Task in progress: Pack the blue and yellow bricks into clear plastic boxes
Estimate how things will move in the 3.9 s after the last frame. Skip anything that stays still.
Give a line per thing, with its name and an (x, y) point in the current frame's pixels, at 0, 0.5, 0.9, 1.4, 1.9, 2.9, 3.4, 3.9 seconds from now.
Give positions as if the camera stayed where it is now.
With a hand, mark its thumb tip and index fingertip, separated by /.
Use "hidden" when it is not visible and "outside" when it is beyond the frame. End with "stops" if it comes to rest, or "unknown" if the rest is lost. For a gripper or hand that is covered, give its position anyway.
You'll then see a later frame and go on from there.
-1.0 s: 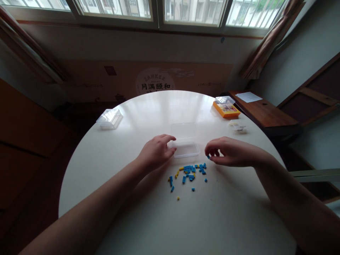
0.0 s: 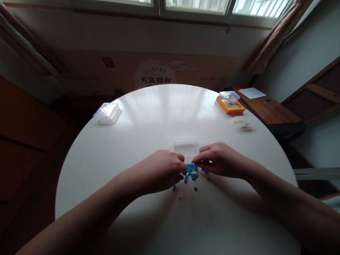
small blue brick: hidden hidden hidden (198, 149) (201, 142) (194, 149) (195, 150) hidden
left hand: (180, 175)/(182, 181) (179, 178)/(180, 184) (182, 180)/(184, 183) (184, 186)/(184, 184) (183, 165)/(182, 167) (176, 141)/(172, 143) (177, 147)/(172, 153) (178, 148)/(174, 154)
right hand: (198, 167)/(193, 167) (197, 166)/(193, 168) (197, 164)/(195, 165) (202, 153)/(199, 152) (204, 145)/(202, 144) (197, 150)/(195, 151) (197, 150)/(196, 151) (194, 152)/(192, 153)

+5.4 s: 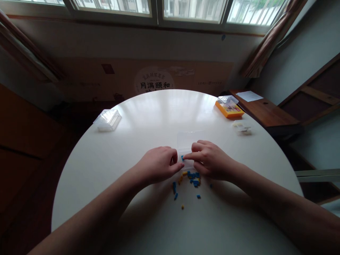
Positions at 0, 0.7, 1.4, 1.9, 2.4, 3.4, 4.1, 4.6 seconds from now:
small blue brick: hidden hidden hidden (193, 155) (186, 160) (184, 156) stops
right hand: (195, 162)/(184, 161) (191, 160)/(181, 158) (190, 160)/(184, 158) (204, 156)/(195, 154) (199, 164)/(189, 162) (195, 159)/(185, 157) (193, 159)/(182, 156) (193, 158)/(183, 155)

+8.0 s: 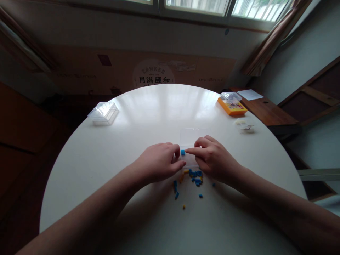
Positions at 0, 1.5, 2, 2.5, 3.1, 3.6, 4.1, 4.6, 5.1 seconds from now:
small blue brick: hidden (197, 197) (196, 209) (197, 159) (192, 155) (189, 153) (187, 152) stops
left hand: (185, 162)/(176, 163) (177, 185)/(163, 183) (180, 183)/(162, 184) (183, 168)/(166, 175) (187, 160)/(171, 168) stops
right hand: (196, 154)/(185, 152) (207, 185)/(209, 187) (204, 206)/(202, 208) (202, 164)/(195, 161) (199, 154)/(192, 151) (197, 157)/(187, 155) stops

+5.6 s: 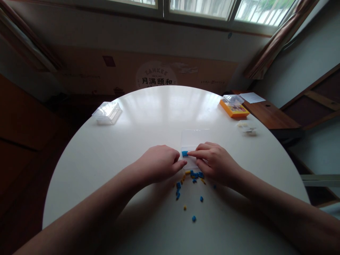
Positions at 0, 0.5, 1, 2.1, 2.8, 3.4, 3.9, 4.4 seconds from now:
right hand: (197, 159)/(187, 156) (196, 159)/(185, 154) (195, 159)/(184, 154) (198, 159)/(187, 155) (195, 159)/(185, 154) (196, 158)/(185, 153) (197, 158)/(186, 154) (208, 150)/(196, 146)

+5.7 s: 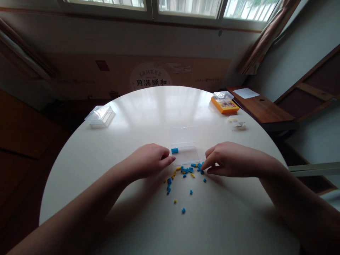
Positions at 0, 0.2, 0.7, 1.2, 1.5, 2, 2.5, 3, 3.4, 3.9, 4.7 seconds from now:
small blue brick: (201, 169) (206, 171) (207, 171) (207, 171) (205, 169) (188, 150) (183, 153) stops
small blue brick: hidden hidden hidden hidden hidden (190, 170) (190, 170) (190, 170) (189, 173) (188, 173) (188, 156)
right hand: (212, 171)/(204, 175) (214, 171)/(209, 177) (213, 166)/(212, 172) (213, 171)/(214, 174) (210, 170)/(208, 173) (191, 152)/(188, 152) (189, 152)/(186, 150) (199, 170)/(197, 173) (197, 171)/(199, 175) (194, 176)/(198, 180) (191, 155)/(187, 155)

